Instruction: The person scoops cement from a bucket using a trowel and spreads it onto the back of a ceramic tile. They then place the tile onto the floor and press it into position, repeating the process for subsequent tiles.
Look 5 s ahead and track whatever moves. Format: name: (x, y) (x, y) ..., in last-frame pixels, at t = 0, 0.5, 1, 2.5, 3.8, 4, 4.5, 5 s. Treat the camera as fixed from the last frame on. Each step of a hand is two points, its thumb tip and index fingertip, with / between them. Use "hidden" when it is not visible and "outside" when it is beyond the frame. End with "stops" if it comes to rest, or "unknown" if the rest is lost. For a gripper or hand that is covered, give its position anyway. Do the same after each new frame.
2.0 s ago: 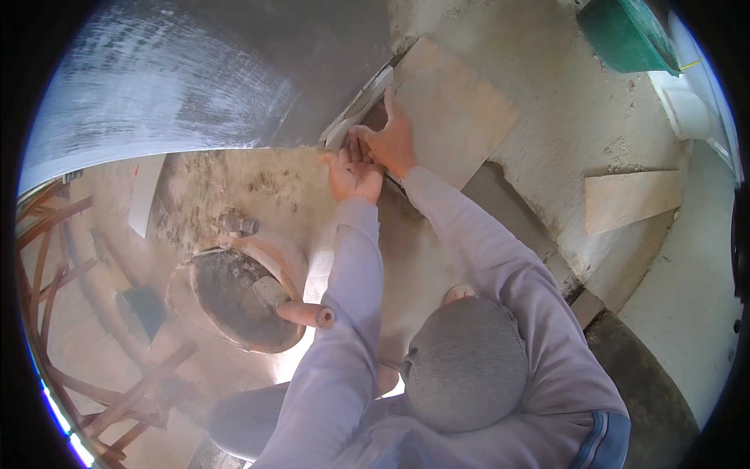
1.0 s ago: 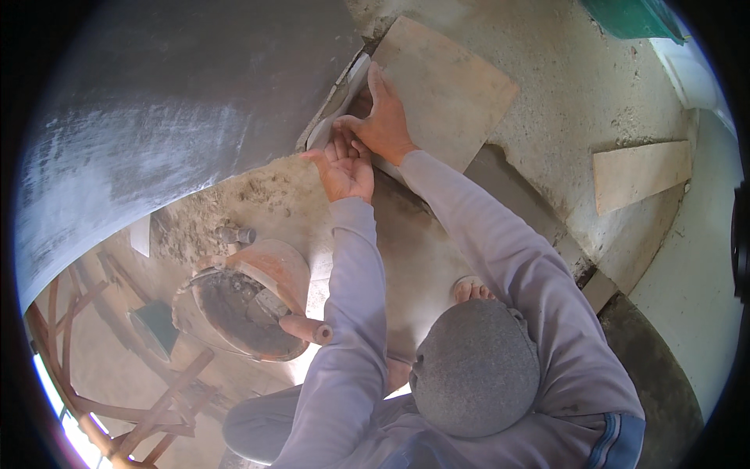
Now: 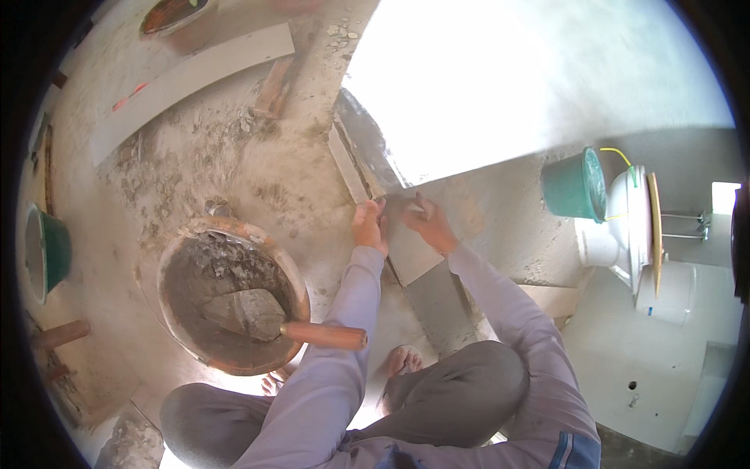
wooden-handled trowel: (267, 321) (267, 321) (267, 321) (267, 321) (263, 288) (263, 282) (278, 282) (455, 227)
narrow ceramic skirting tile: (397, 204) (401, 203) (398, 205) (394, 198) (400, 181) (398, 179) (399, 184) (384, 178)
left hand: (367, 199)/(370, 197) (378, 202)/(379, 199) (379, 201)/(381, 199) (369, 199)/(371, 194) (377, 189)/(375, 185) (372, 191)/(372, 185) (368, 192)/(372, 189) (355, 189)/(367, 188)
right hand: (404, 218)/(418, 195) (395, 207)/(400, 197) (397, 206)/(390, 199) (390, 194)/(399, 180) (365, 313)/(345, 296) (361, 303)/(342, 289) (366, 301)/(350, 290) (498, 247)/(495, 236)

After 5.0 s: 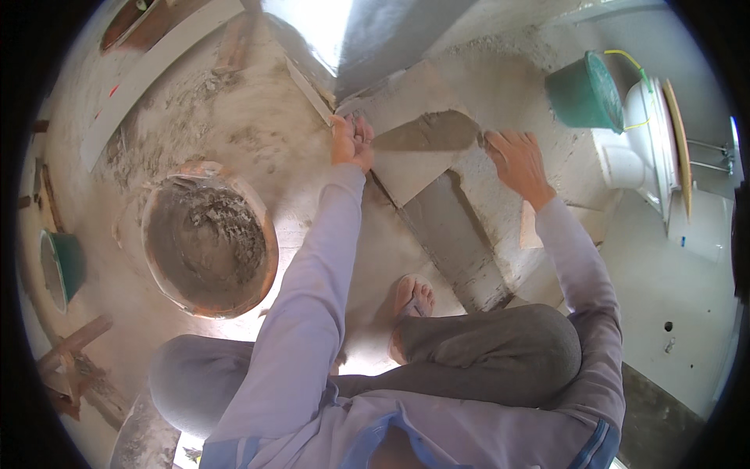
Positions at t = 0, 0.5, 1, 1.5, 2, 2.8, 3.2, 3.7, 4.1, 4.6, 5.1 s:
wooden-handled trowel: (439, 132) (405, 92) (403, 92) (387, 94) (424, 126) (454, 97) (447, 100) (412, 97) (419, 92) (462, 103) (453, 137)
narrow ceramic skirting tile: (361, 101) (354, 94) (347, 92) (344, 93) (346, 101) hidden hidden hidden hidden hidden (346, 104)
left hand: (328, 116)/(347, 116) (317, 113)/(334, 115) (314, 114)/(335, 116) (314, 111)/(335, 114) (312, 120)/(335, 114) (324, 114)/(344, 112) (323, 113)/(344, 111) (329, 112)/(344, 111) (330, 112)/(346, 111) (325, 114)/(344, 109) (322, 112)/(345, 113)
right hand: (495, 151)/(489, 138) (458, 113)/(454, 102) (461, 107)/(457, 97) (460, 107)/(458, 99) (472, 142)/(473, 129) (482, 133)/(482, 115) (469, 131)/(467, 113) (463, 131)/(455, 110) (475, 131)/(469, 107) (476, 130)/(472, 108) (478, 182)/(473, 178)

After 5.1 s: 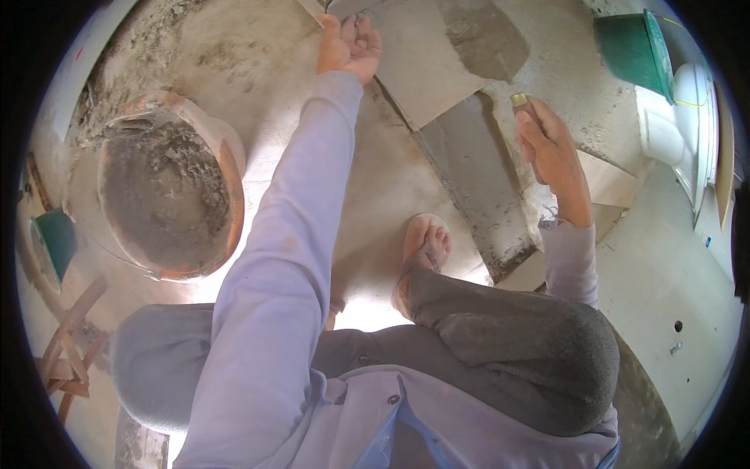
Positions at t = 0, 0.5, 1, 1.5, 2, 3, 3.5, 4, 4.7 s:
wooden-handled trowel: (492, 49) (474, 34) (454, 38) (442, 47) outside (174, 193) (179, 151) (236, 128) (382, 58)
narrow ceramic skirting tile: (349, 6) (359, 2) (360, 3) outside hidden hidden hidden hidden outside
left hand: (316, 15)/(349, 18) (319, 15)/(344, 17) (322, 18)/(344, 17) (328, 21)/(347, 19) (360, 26)/(361, 21) (371, 19)/(376, 17) (357, 23)/(367, 19) (352, 25)/(366, 16) (368, 26)/(353, 11)
right hand: (523, 110)/(515, 105) (513, 89)/(509, 78) (493, 96)/(494, 74) (492, 108)/(490, 92) (457, 148)/(440, 47) (255, 162)/(205, 149) (283, 138)/(234, 112) (308, 85)/(280, 78) (472, 80)/(451, 50)

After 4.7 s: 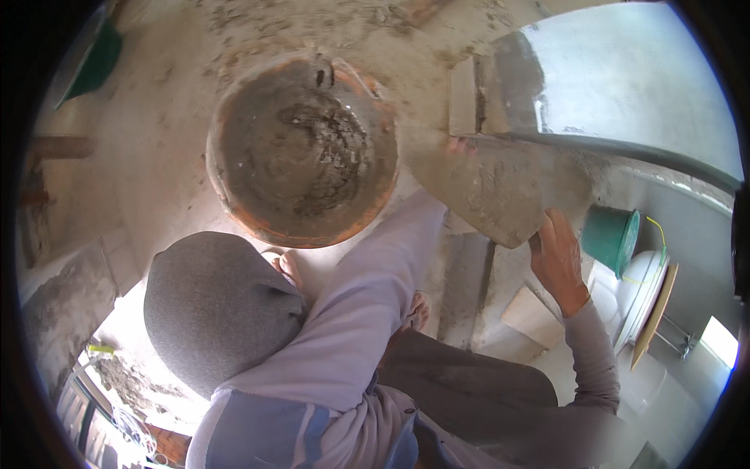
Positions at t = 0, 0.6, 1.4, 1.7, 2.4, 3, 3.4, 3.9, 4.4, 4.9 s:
wooden-handled trowel: (492, 193) (486, 199) (522, 214) (509, 211) (513, 175) (482, 152) (481, 152) (484, 154) stops
narrow ceramic skirting tile: (492, 142) (481, 135) (469, 120) (468, 122) (477, 124) (462, 121) (460, 121) (463, 126) stops
left hand: (464, 146)/(459, 126) (454, 142)/(459, 132) (446, 118)/(449, 125) (447, 115)/(447, 122) (457, 116)/(447, 121) (452, 119)/(446, 123) (448, 117)/(448, 120) (446, 135)/(444, 136) (443, 116)/(447, 125) (449, 121)/(447, 126)
right hand: (526, 232)/(528, 214) (534, 254)/(528, 256) (525, 251)/(510, 248) (521, 243)/(507, 246) (519, 162)/(528, 161) (511, 134)/(518, 139) stops

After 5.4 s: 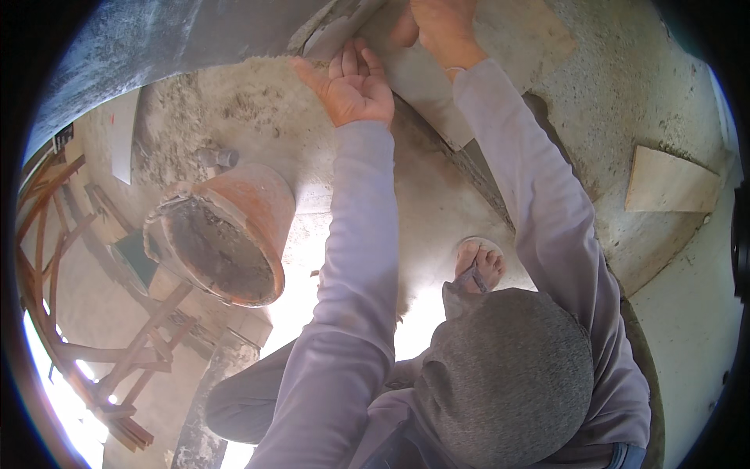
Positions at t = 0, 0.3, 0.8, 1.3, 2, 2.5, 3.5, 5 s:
wooden-handled trowel: (407, 26) (409, 25) outside outside (533, 17) (526, 17) stops
narrow ceramic skirting tile: (340, 28) (341, 26) (361, 6) (360, 4) outside hidden hidden (370, 5)
left hand: (288, 63)/(340, 46) (291, 58)/(337, 44) (299, 50)/(332, 41) (312, 46)/(330, 41) (337, 37)/(350, 31) (375, 24)/(371, 19) (384, 30)/(390, 26) (322, 48)/(349, 38)
right hand: outside outside outside outside (498, 65)/(524, 48) (209, 110)/(214, 100) (199, 136)/(192, 144) (375, 132)/(365, 117)

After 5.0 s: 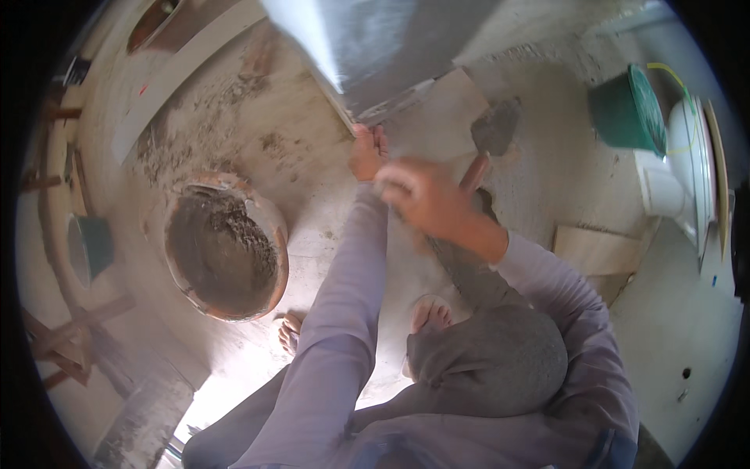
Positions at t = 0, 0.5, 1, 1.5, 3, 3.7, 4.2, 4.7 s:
narrow ceramic skirting tile: (395, 106) (390, 106) (390, 105) (391, 105) (389, 109) (378, 116) (376, 117) (395, 107)
small stone chip: (382, 185) (418, 121) (403, 116) (401, 121) hidden hidden hidden hidden
left hand: (355, 125)/(368, 125) (342, 125)/(358, 123) (342, 124)/(358, 125) (344, 124)/(360, 126) (359, 141)/(357, 140) (357, 138)/(344, 134) (358, 139)/(345, 136) (364, 131)/(354, 128)
right hand: (392, 192)/(387, 180) (411, 127)/(412, 119) (402, 125)/(408, 110) (404, 128)/(407, 116) (403, 106)/(430, 86) (409, 106)/(429, 93) (409, 105)/(426, 97) (498, 146)/(519, 135)

